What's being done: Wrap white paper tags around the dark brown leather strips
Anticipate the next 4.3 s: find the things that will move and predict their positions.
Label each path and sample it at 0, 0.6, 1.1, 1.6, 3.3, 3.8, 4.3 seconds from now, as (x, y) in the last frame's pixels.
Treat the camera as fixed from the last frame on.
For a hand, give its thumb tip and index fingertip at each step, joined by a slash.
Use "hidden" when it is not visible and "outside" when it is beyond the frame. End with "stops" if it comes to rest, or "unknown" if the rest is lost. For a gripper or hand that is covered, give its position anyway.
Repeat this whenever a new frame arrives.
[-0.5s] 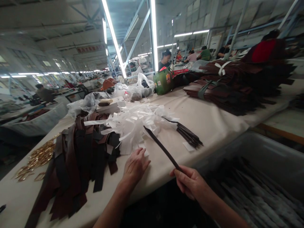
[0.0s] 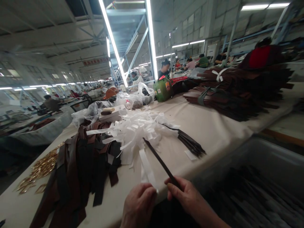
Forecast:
dark brown leather strip: (174, 181) (161, 179) (174, 177) (170, 193) (149, 200) (152, 195) (152, 185)
white paper sleeve: (147, 170) (153, 176) (121, 160) (123, 160) (116, 165) (137, 177) (148, 179)
left hand: (153, 193)/(157, 192) (158, 199)/(162, 203) (122, 163)/(122, 162) (124, 164)/(124, 161) (124, 172)/(130, 171) (137, 175)/(145, 173) (145, 177)/(156, 178)
right hand: (166, 183)/(164, 185) (156, 188)/(155, 185) (181, 187)/(175, 179) (180, 202)/(173, 195) unknown

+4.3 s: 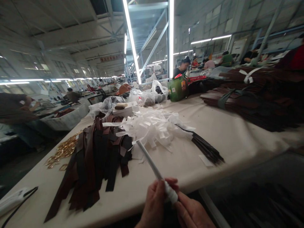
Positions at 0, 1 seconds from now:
dark brown leather strip: (164, 184) (163, 194)
white paper sleeve: (159, 177) (161, 190)
left hand: (158, 175)/(168, 177) (148, 167)/(150, 169)
right hand: (174, 202)/(173, 214) (175, 212)/(169, 221)

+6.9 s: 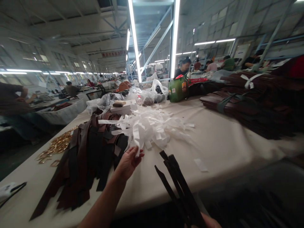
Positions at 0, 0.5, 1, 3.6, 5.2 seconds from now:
bunch of dark leather strips: hidden hidden hidden (173, 193) outside
white paper sleeve: (138, 138) (145, 144) (147, 149) (159, 192) outside
left hand: (140, 146)/(138, 149) (147, 156)/(148, 157) (151, 163)/(149, 162) (147, 165)/(152, 168) (165, 216)/(170, 216)

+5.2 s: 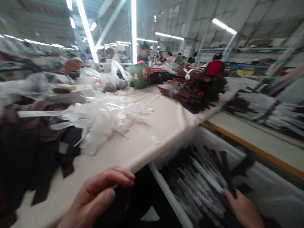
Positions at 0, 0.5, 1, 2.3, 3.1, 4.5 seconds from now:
bunch of dark leather strips: (228, 181) (202, 166) (172, 149) (125, 147) (159, 144) (128, 159)
white paper sleeve: hidden hidden hidden hidden (152, 132) (79, 141)
left hand: (112, 188)/(121, 186) (101, 156)/(106, 152) (93, 156)/(95, 156) (100, 151)/(97, 153) (76, 133)/(79, 129) (80, 142)/(82, 140)

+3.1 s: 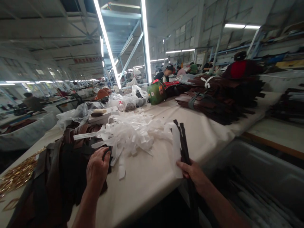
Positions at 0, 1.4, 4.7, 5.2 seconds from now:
bunch of dark leather strips: (187, 166) (156, 183) (153, 187) (162, 189)
white paper sleeve: (176, 151) (112, 160) (139, 184) (144, 189)
left hand: (109, 152)/(110, 149) (112, 162)/(114, 160) (132, 172)/(139, 173) (135, 180)/(145, 174)
right hand: (176, 161)/(179, 162) (149, 191)/(153, 201) (146, 195)/(150, 204) (151, 194)/(153, 206)

